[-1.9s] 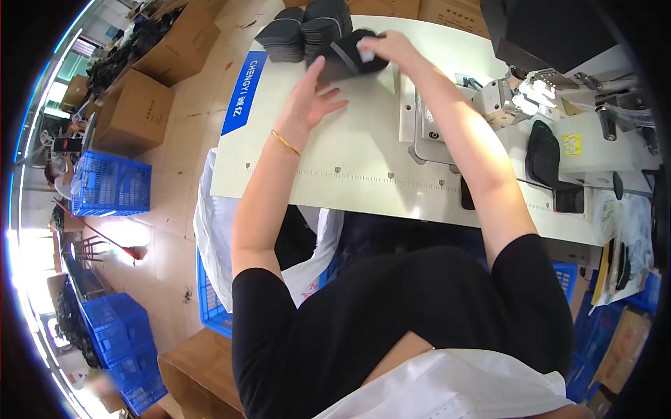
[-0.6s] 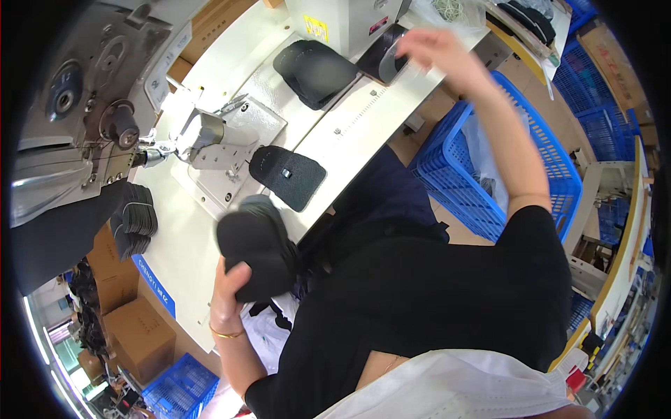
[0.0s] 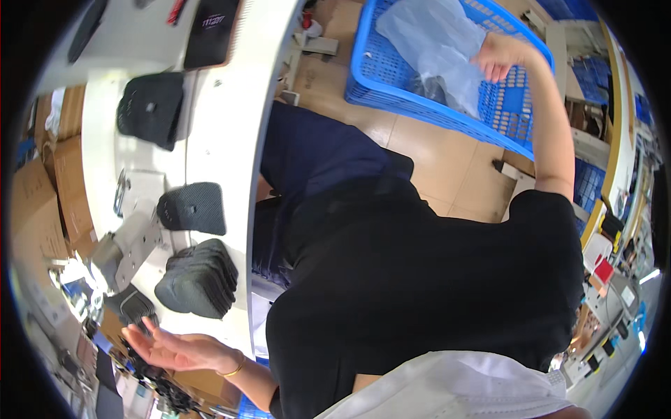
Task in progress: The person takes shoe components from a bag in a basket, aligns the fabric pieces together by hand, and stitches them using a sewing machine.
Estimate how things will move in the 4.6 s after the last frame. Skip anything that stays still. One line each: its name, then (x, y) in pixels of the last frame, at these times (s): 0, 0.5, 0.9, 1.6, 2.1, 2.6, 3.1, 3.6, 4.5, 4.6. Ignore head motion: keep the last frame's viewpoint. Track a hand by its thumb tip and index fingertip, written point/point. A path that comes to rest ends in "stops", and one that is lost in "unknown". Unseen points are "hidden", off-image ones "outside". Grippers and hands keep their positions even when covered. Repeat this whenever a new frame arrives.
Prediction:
translucent plastic bag: (438, 50) (438, 58) (436, 51) (432, 60) (421, 61) (416, 58) (428, 56) (423, 63) (457, 44) (459, 42)
left hand: (151, 330)/(131, 329) (388, 89)/(377, 56) (377, 60)/(372, 58) (389, 69)/(384, 69) (415, 108)/(412, 102) (447, 100)/(457, 89) (395, 89)/(384, 88) (398, 93)/(380, 94) (418, 77)/(410, 38) (422, 78)/(412, 36)
right hand: (469, 59)/(482, 69) (433, 52)/(434, 47) (401, 97)/(397, 86) (388, 80)/(385, 61) (384, 79)/(384, 64) (371, 78)/(370, 62) (399, 70)/(397, 59) (390, 75)/(388, 67) (430, 48)/(428, 44) (432, 46)/(430, 42)

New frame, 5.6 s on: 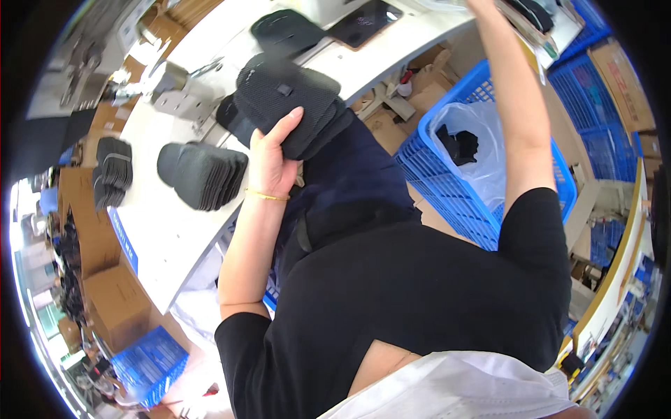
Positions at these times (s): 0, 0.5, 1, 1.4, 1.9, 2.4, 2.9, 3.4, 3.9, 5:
stack of black fabric lining pieces: (202, 174) (202, 174) (208, 158) (195, 160) (176, 168) stops
stack of black mesh shoe tongues: (290, 105) (246, 93) (239, 130) (223, 135) (172, 146) stops
black shoe tongue with lining: hidden hidden hidden hidden (163, 146) (151, 155) (150, 123) (149, 118) (151, 115) (132, 110)
left hand: (297, 112)/(294, 98) (245, 158)/(175, 140) (203, 153)/(194, 141) (197, 148)/(167, 138) (159, 141)/(155, 132) (148, 145)/(140, 143) (142, 106)/(138, 101) (141, 98)/(144, 91) (143, 96)/(143, 89) (155, 118)/(149, 104)
right hand: outside (273, 91)/(268, 69) (258, 129)/(271, 91) (241, 123)/(234, 100) (181, 114)/(175, 110) (187, 139)/(189, 137) (173, 109)/(178, 121) (166, 107)/(171, 116) (165, 106)/(171, 116) (161, 105)/(164, 116)

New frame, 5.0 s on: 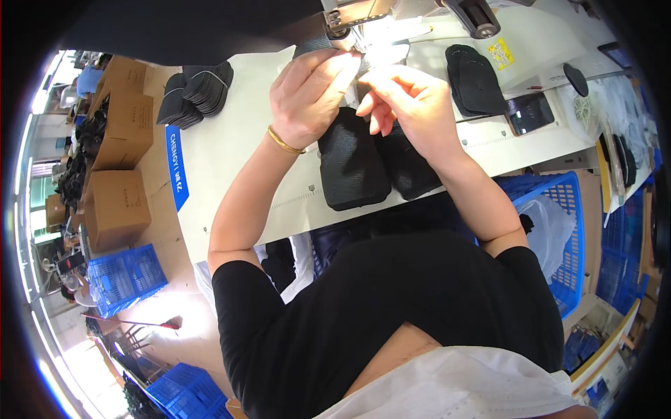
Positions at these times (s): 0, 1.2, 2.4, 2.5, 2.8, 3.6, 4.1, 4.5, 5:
black shoe tongue with lining: (320, 50) (337, 66) (334, 80) (331, 78) (311, 59) (332, 62) (333, 75) (338, 67) (353, 79)
left hand: (339, 79)/(351, 63) (323, 69)/(338, 52) (357, 119)/(369, 101) (356, 120)/(366, 97) (349, 96)/(357, 75) (311, 71)/(324, 46) (345, 118)/(361, 94) (359, 105)/(363, 93) (355, 95)/(354, 72)
right hand: (373, 79)/(364, 92) (379, 92)/(368, 94) (386, 109)/(376, 123) (385, 104)/(376, 118) (377, 76)/(369, 94) (380, 92)/(367, 100) (365, 110)/(351, 113) (380, 97)/(364, 100) (379, 85)/(367, 91)

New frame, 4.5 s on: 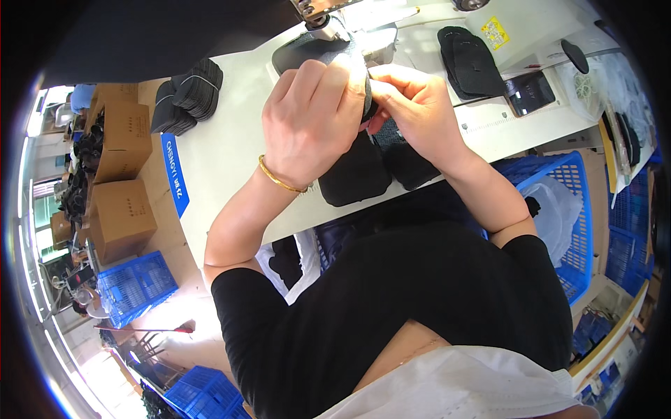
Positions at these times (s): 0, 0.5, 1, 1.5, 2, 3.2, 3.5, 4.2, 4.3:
black shoe tongue with lining: (320, 59) (338, 69) (289, 75) (245, 137) stops
black shoe tongue with lining: hidden hidden hidden hidden (322, 109) (326, 72) (335, 60) (305, 40) (301, 40)
left hand: (350, 96)/(352, 83) (344, 86)/(340, 62) (277, 72)/(276, 60) (353, 144)/(326, 106) (323, 108)/(311, 92) (304, 37)/(297, 25) (322, 66)/(300, 38) (319, 69)/(335, 52) (320, 67)/(334, 50)
right hand: (370, 86)/(354, 91) (369, 74)/(358, 81) (404, 138)/(413, 102) (418, 121)/(424, 97) (369, 103)/(358, 100) (369, 69)/(365, 85) (368, 69)/(363, 86) (364, 68)/(354, 81) (364, 71)/(353, 82)

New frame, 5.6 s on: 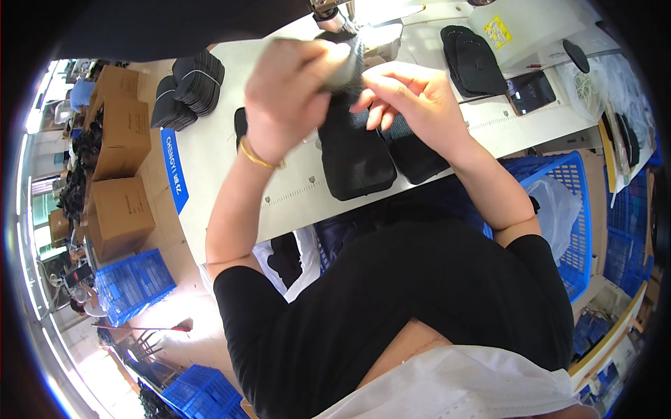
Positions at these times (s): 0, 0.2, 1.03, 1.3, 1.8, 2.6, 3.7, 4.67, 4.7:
black shoe tongue with lining: (338, 63) (328, 55) (315, 62) (294, 54) (269, 51) (321, 53) (328, 52) (262, 124) (262, 124)
left hand: (319, 74)/(339, 52) (338, 92)/(354, 68) (345, 100)/(354, 82) (341, 87)/(348, 65) (333, 58)/(338, 43) (292, 60)/(308, 35) (336, 86)/(356, 57) (351, 133)/(316, 102) (357, 133)/(324, 100)
right hand: (370, 86)/(357, 95) (369, 93)/(356, 101) (380, 85)/(374, 107) (374, 64)/(367, 87) (372, 71)/(360, 83) (385, 80)/(374, 90) (369, 71)/(352, 75) (409, 122)/(422, 91) (412, 120)/(424, 91)

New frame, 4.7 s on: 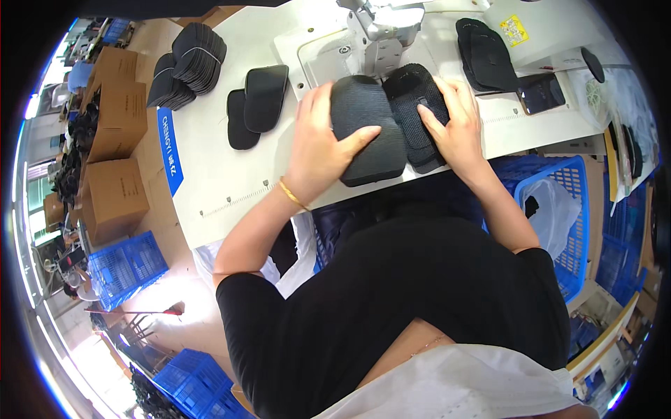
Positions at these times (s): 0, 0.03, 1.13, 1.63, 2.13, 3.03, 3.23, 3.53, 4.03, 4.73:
black shoe tongue with lining: hidden hidden (325, 82) (339, 46) (353, 42) (307, 9) (311, 7) (355, 24) (352, 39) (336, 45)
left hand: (360, 117)/(326, 82) (367, 117)/(335, 81) (323, 68)/(305, 47) (312, 10)/(315, 2) (331, 38)/(331, 18) (340, 38)/(360, 19) (345, 40)/(362, 19) (338, 30)/(346, 8) (350, 63)/(374, 38) (373, 94)/(387, 73)
right hand: (420, 111)/(435, 81) (423, 109)/(438, 81) (397, 98)/(393, 92) (396, 50)/(389, 74) (397, 47)/(390, 68) (385, 54)/(372, 65) (386, 55)/(375, 67) (398, 61)/(386, 71) (383, 71)/(367, 82) (400, 78)/(387, 91)

